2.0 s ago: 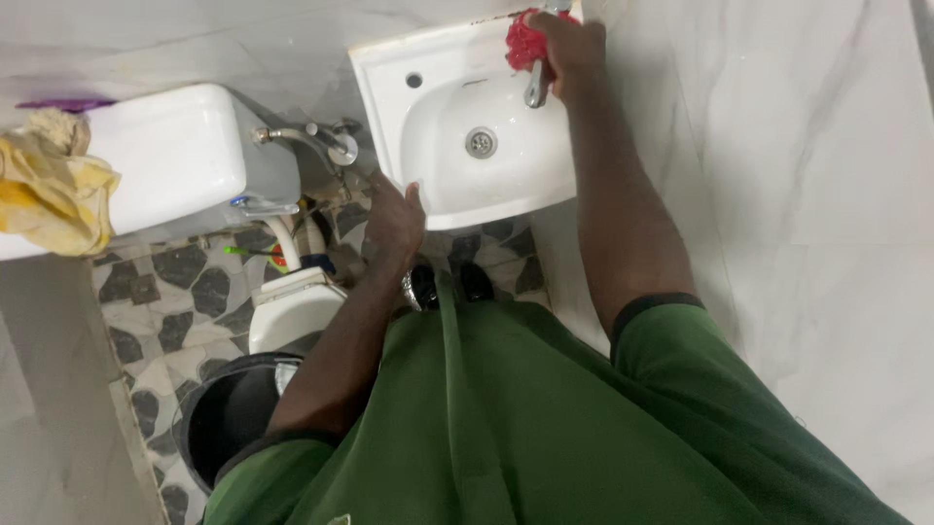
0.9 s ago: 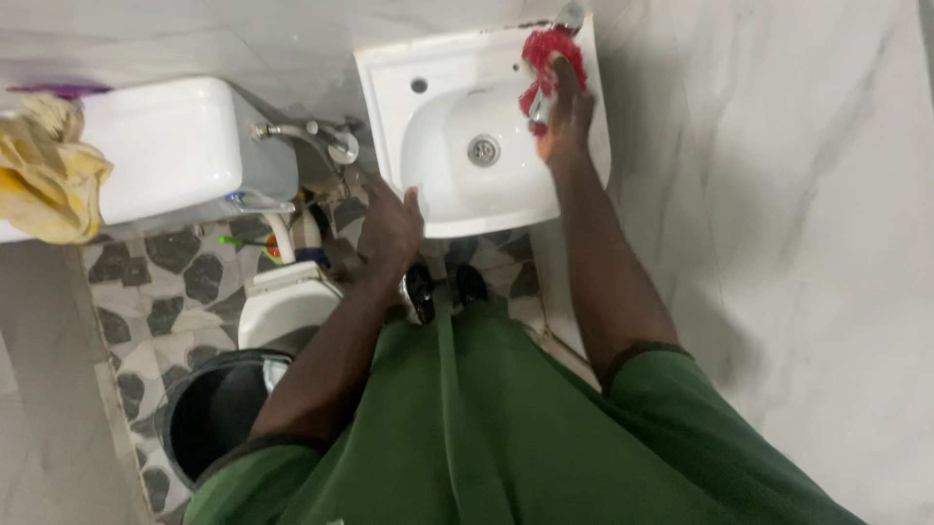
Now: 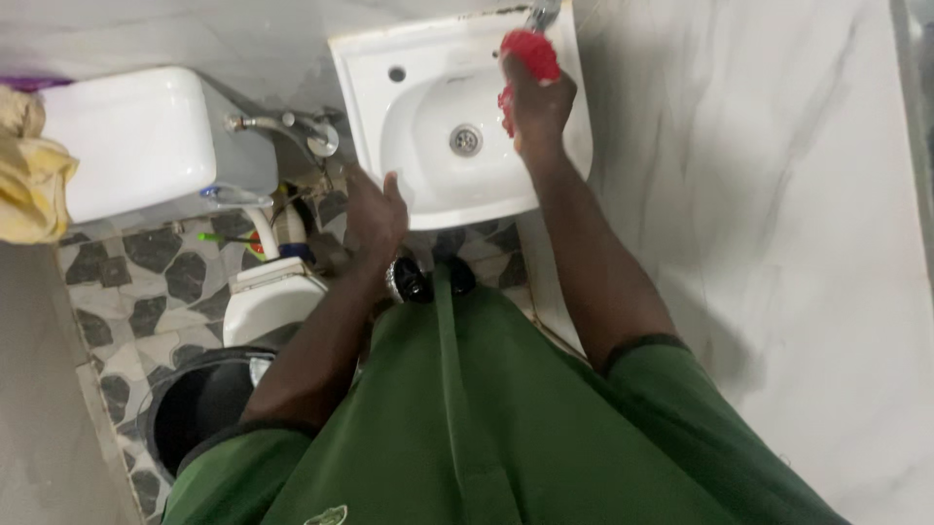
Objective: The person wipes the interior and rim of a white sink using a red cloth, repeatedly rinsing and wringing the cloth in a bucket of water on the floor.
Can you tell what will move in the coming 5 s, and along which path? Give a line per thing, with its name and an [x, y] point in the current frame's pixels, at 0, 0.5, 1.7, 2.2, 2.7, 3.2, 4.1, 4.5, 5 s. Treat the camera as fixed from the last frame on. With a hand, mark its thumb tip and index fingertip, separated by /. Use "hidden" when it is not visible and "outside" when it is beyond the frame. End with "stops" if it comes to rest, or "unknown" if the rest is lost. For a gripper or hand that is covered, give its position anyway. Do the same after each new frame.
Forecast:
red mesh cloth: [530, 60] [513, 88] [529, 26] [535, 35] [518, 44] [543, 32] [557, 13] [568, 44] [486, 145]
right hand: [509, 56]/[515, 66] [489, 101]/[507, 98] outside/[522, 16] outside [540, 28]/[537, 46] outside/[572, 19] [524, 24]/[527, 37] [532, 69]/[564, 21] [429, 188]/[466, 141]

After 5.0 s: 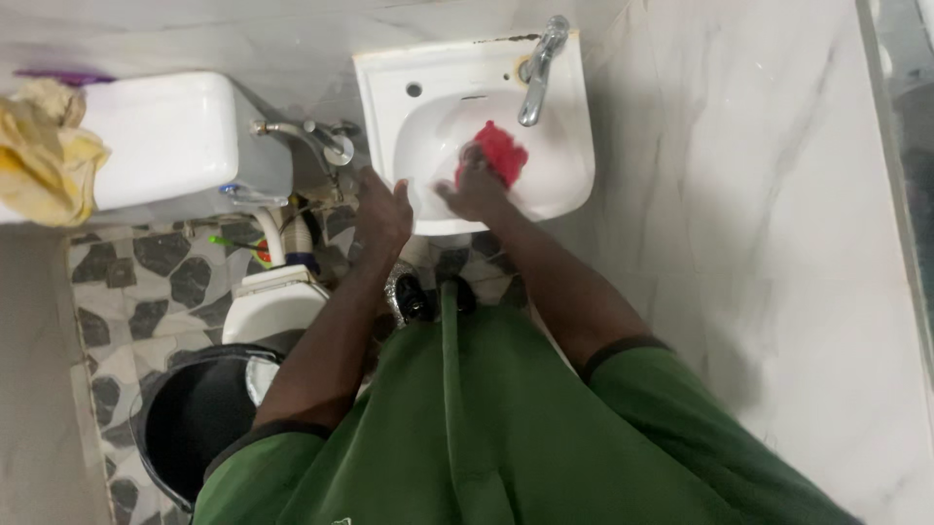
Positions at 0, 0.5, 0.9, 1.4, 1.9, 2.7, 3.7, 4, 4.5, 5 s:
red mesh cloth: [498, 152] [523, 149] [453, 195] [502, 161] [402, 246] [321, 394] [273, 423] [263, 415] [227, 426] [232, 417]
left hand: [406, 180]/[373, 171] [424, 227]/[392, 211] [431, 279]/[428, 266] [395, 325]/[388, 321] [276, 394]/[297, 378] [235, 513]/[269, 472] [255, 427]/[257, 412] [229, 419]/[250, 410] [227, 430]/[203, 425] [188, 432]/[216, 421]
right hand: [439, 191]/[478, 146] [514, 194]/[519, 181] [458, 207]/[467, 215] [473, 214]/[492, 182] [394, 225]/[396, 223] [324, 407]/[321, 399] [245, 400]/[241, 412] [238, 386]/[235, 411] [235, 395]/[229, 416] [215, 410]/[230, 401]

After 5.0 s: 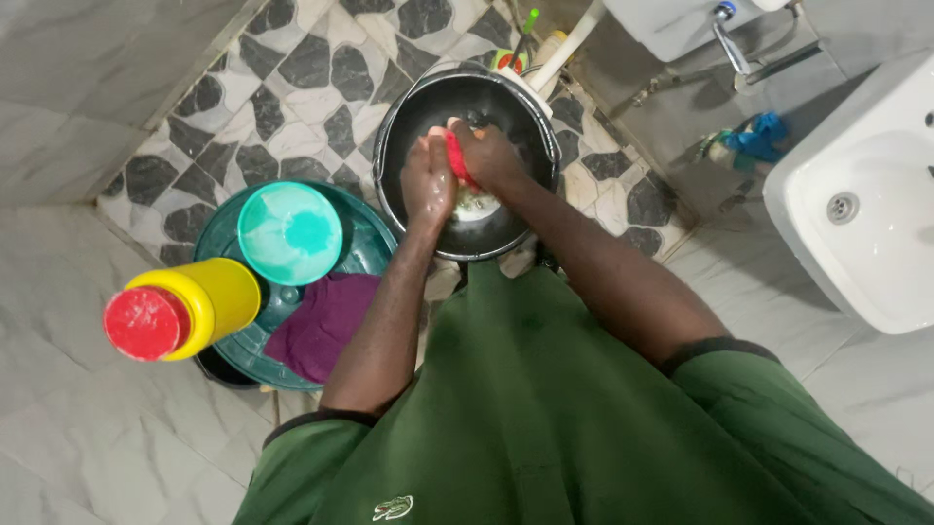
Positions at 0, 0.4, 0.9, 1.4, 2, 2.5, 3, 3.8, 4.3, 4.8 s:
red mesh cloth: [458, 157] [528, 136] [841, 177] outside outside outside outside outside outside outside
left hand: [437, 134]/[443, 147] [496, 120]/[495, 97] [784, 198]/[796, 156] outside outside outside outside outside outside outside
right hand: [451, 137]/[453, 140] [553, 122]/[525, 112] [933, 207]/[868, 133] outside outside outside outside unknown

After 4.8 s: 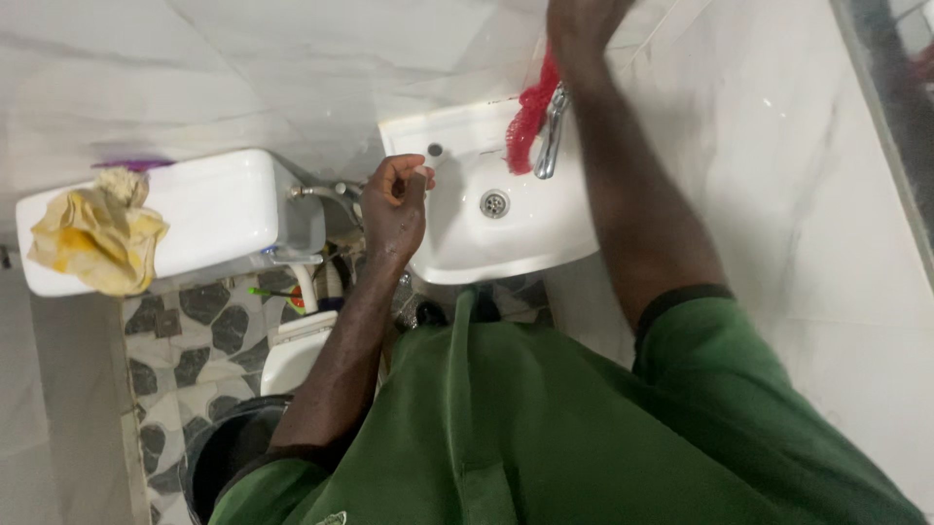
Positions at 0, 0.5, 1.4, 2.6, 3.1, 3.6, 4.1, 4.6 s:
red mesh cloth: [531, 114] [513, 103] [438, 234] [408, 242] [399, 148] [441, 131] [426, 249] [459, 191]
left hand: [421, 175]/[423, 166] [408, 189]/[411, 179] [409, 233]/[394, 214] [393, 218]/[384, 205] [401, 214]/[383, 198] [398, 216]/[386, 201] [398, 213]/[389, 206] [417, 230]/[408, 222]
right hand: outside [462, 139]/[495, 119] [444, 244]/[449, 254] [399, 259]/[415, 227] [402, 139]/[423, 115] [440, 123]/[459, 112] [423, 239]/[418, 224] [434, 229]/[452, 183]

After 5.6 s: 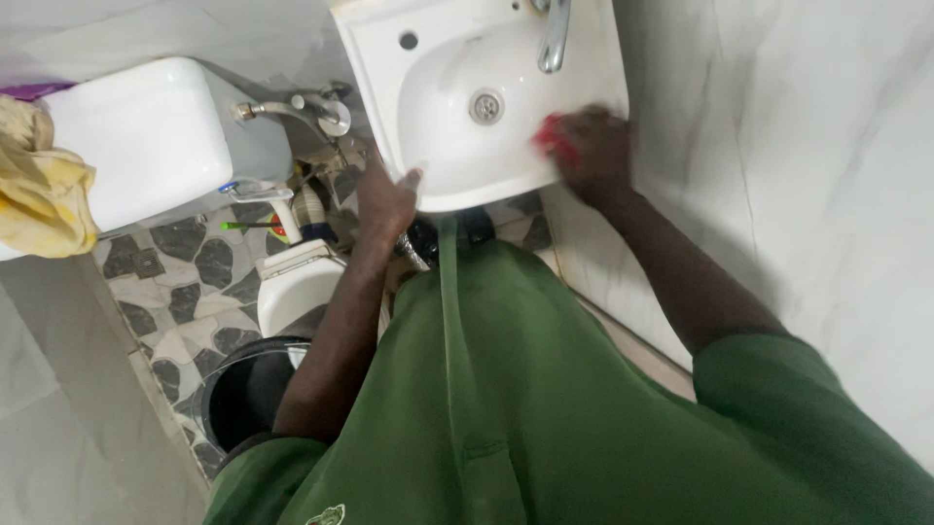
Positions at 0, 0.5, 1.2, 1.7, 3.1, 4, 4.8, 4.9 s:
red mesh cloth: [556, 139] [572, 9] [547, 129] [475, 159] [372, 157] [475, 117] [434, 95] [410, 118]
left hand: [419, 170]/[386, 143] [422, 167]/[399, 167] [389, 155]/[384, 156] [385, 156]/[381, 164] [361, 161]/[386, 150] [368, 170]/[391, 169] [403, 187]/[417, 197] [383, 184]/[413, 195]
right hand: [552, 149]/[557, 121] outside [553, 156]/[561, 123] [491, 183]/[495, 159] [355, 224]/[352, 156] [448, 162]/[461, 145] [412, 142]/[427, 112] [396, 161]/[415, 126]

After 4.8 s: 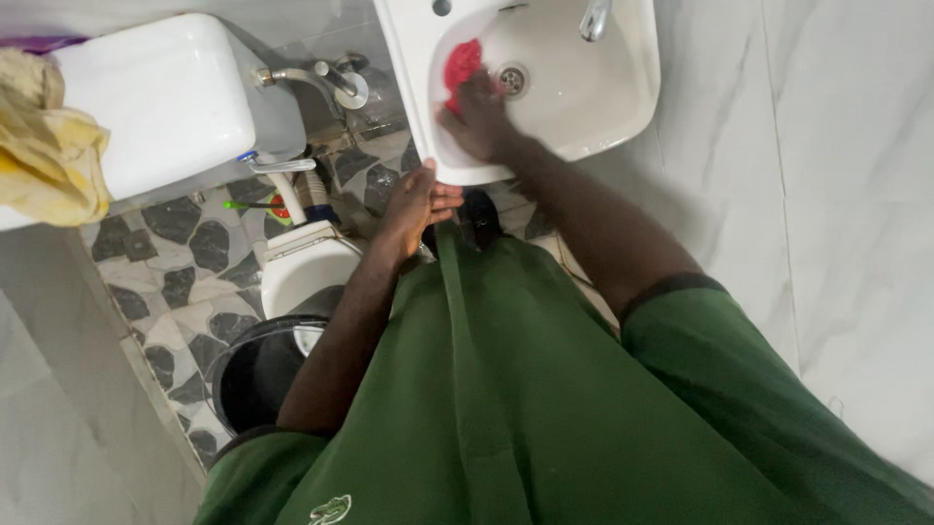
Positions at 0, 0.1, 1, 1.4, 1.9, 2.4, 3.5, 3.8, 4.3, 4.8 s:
red mesh cloth: [461, 70] [437, 93] [464, 134] [418, 146] [544, 108] [481, 162] [403, 173] [342, 122] [325, 67] [309, 63]
left hand: [428, 165]/[440, 177] [407, 161]/[434, 174] [426, 168]/[448, 182] [414, 162]/[438, 171] [463, 169]/[470, 164] [453, 171]/[458, 173] [379, 163]/[384, 163] [367, 154]/[351, 124] [374, 92]/[355, 69] [337, 94]/[361, 72]
right hand: [437, 119]/[452, 88] [422, 138]/[440, 102] [461, 153]/[459, 136] [429, 173]/[433, 155] [560, 112]/[586, 103] [482, 136]/[473, 135] [397, 177]/[401, 179] [351, 157]/[347, 96] [318, 98]/[324, 37] [306, 91]/[319, 28]

